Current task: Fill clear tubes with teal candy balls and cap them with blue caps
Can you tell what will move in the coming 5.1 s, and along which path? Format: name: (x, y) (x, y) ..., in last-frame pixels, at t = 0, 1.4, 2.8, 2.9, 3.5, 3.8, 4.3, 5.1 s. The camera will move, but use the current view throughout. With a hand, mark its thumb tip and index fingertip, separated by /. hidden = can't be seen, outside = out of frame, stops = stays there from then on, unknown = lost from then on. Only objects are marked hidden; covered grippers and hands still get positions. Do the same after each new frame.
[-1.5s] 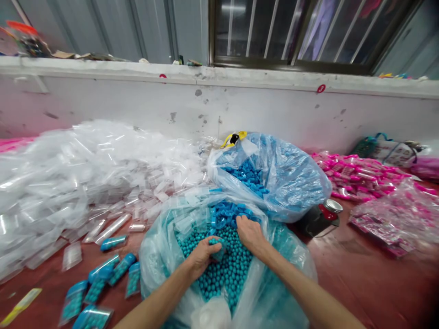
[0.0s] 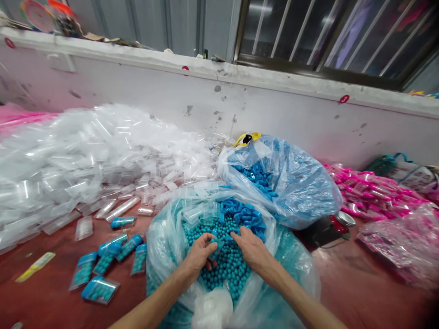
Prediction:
clear tube of teal candy: (211, 249) (221, 255) (216, 254) (216, 254) (210, 253) (179, 258) (121, 267) (121, 267)
blue cap: hidden (225, 243) (217, 239) (217, 240) (209, 238) (178, 243) (122, 252) (122, 252)
left hand: (219, 243)/(215, 241) (226, 250)/(224, 246) (223, 244)/(221, 232) (224, 245)/(222, 235) (211, 242)/(213, 235) (144, 231)/(144, 221) (214, 214)/(209, 212) (202, 240)/(204, 234)
right hand: (238, 241)/(233, 240) (232, 244)/(222, 238) (210, 282)/(217, 231) (211, 277)/(217, 233) (205, 274)/(209, 232) (221, 259)/(215, 245) (217, 233)/(220, 233) (217, 249)/(217, 253)

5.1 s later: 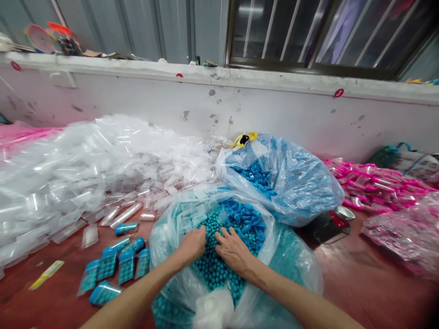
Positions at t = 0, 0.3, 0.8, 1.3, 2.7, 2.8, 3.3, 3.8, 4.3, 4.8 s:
clear tube of teal candy: hidden hidden hidden (221, 240) (221, 253) (222, 251) (222, 253) (223, 253) (222, 253) (225, 257)
blue cap: hidden hidden hidden (238, 237) (226, 242) (227, 239) (239, 237) (223, 240) stops
left hand: (204, 241)/(206, 236) (217, 237)/(219, 239) (229, 245)/(232, 240) (229, 240)/(226, 239) (228, 243)/(227, 234) (229, 244)/(227, 234) (227, 248)/(225, 240) (228, 242)/(228, 232) (225, 244)/(224, 232) (230, 244)/(230, 242)
right hand: (219, 249)/(219, 253) (238, 241)/(234, 241) (238, 237)/(237, 237) (242, 241)/(239, 240) (233, 245)/(230, 255) (233, 244)/(229, 249) (234, 241)/(231, 228) (215, 275)/(222, 225) (219, 271)/(223, 232) (215, 272)/(223, 236)

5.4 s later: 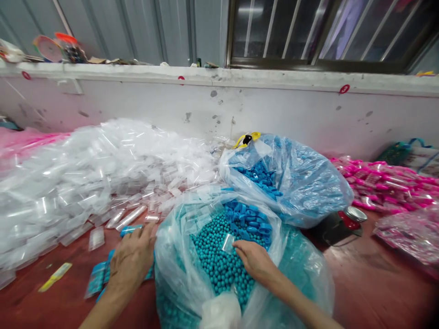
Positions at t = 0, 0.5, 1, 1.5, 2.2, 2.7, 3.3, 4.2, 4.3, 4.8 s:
clear tube of teal candy: (174, 269) (123, 277) stops
blue cap: (175, 254) (126, 263) stops
left hand: (154, 235)/(157, 225) (235, 253)/(238, 255) (226, 246)/(232, 240) (230, 250)/(234, 248) (238, 238)/(235, 230) (236, 241)/(234, 236) (235, 240)/(234, 228) (232, 245)/(230, 238) (232, 246)/(231, 239) (232, 242)/(230, 236)
right hand: (239, 249)/(231, 248) (255, 236)/(249, 232) (244, 238)/(242, 239) (250, 241)/(247, 244) (242, 235)/(234, 235) (240, 236)/(232, 235) (238, 231)/(229, 227) (238, 250)/(233, 250) (240, 243)/(233, 233) (234, 239)/(233, 230)

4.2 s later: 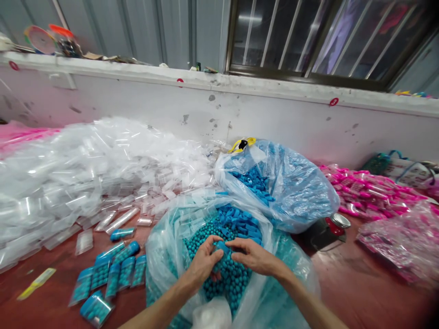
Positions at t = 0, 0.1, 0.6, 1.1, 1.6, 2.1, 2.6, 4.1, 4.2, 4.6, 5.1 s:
clear tube of teal candy: (221, 256) (220, 254) (221, 253) (224, 253) (225, 259) (223, 259) (222, 263) (125, 252) stops
blue cap: (225, 247) (233, 244) (233, 236) (239, 240) (233, 247) (223, 244) (222, 247) (119, 248) stops
clear tube of teal candy: hidden hidden hidden hidden hidden hidden hidden hidden hidden (219, 262) (231, 250)
left hand: (225, 250)/(224, 242) (226, 251)/(224, 243) (226, 247)/(224, 241) (229, 255)/(225, 237) (230, 260)/(230, 250) (228, 254)/(225, 236) (228, 252)/(226, 246) (199, 234)/(205, 224) (209, 236)/(211, 221) (219, 267)/(222, 265) (245, 254)/(243, 251)
right hand: (231, 255)/(226, 255) (233, 248)/(226, 238) (228, 244)/(227, 235) (229, 245)/(230, 247) (232, 249)/(225, 253) (216, 283)/(223, 236) (215, 276)/(218, 242) (217, 232)/(212, 230) (222, 235)/(218, 231) (234, 256)/(226, 248) (238, 237)/(234, 234)

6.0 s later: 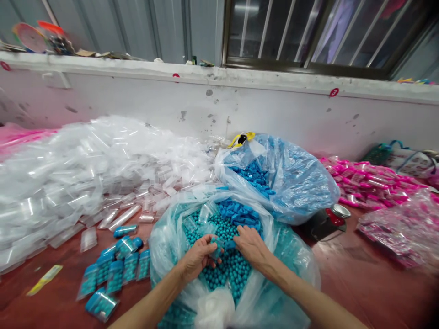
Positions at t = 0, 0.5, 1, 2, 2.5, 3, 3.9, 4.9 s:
clear tube of teal candy: (215, 249) (218, 250) (218, 251) (216, 252) (217, 254) (213, 248) (216, 256) (116, 275)
blue cap: (233, 244) (222, 240) (221, 241) (218, 242) (223, 239) (215, 237) (216, 242) (118, 258)
left hand: (219, 245)/(218, 242) (223, 248)/(220, 241) (224, 247)/(223, 235) (219, 245)/(219, 236) (221, 248)/(220, 241) (217, 241)/(212, 233) (221, 244)/(221, 239) (187, 235)/(193, 228)
right hand: (237, 242)/(236, 246) (228, 241)/(229, 251) (228, 244)/(232, 257) (225, 248)/(214, 245) (226, 245)/(225, 245) (212, 279)/(217, 233) (208, 272)/(216, 237) (219, 240)/(212, 234)

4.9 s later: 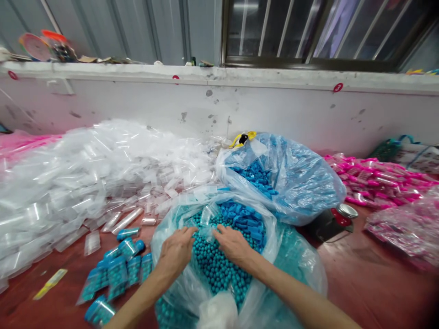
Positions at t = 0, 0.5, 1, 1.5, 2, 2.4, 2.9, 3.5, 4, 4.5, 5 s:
clear tube of teal candy: (207, 234) (216, 242) (222, 244) (228, 246) (238, 239) (228, 237) (226, 246) (223, 252) stops
blue cap: hidden hidden hidden hidden (250, 223) (240, 229) (231, 237) (226, 242) (224, 242) stops
left hand: (189, 238)/(195, 231) (219, 244)/(221, 242) unknown
right hand: (221, 243)/(214, 237) (223, 250)/(218, 245) (248, 233)/(241, 225) (247, 250)/(239, 243) (249, 222)/(245, 219) (237, 231)/(233, 229) (232, 231)/(232, 235) (230, 238)/(231, 244) (226, 243)/(223, 231) (219, 267)/(221, 229) (218, 268)/(220, 230)

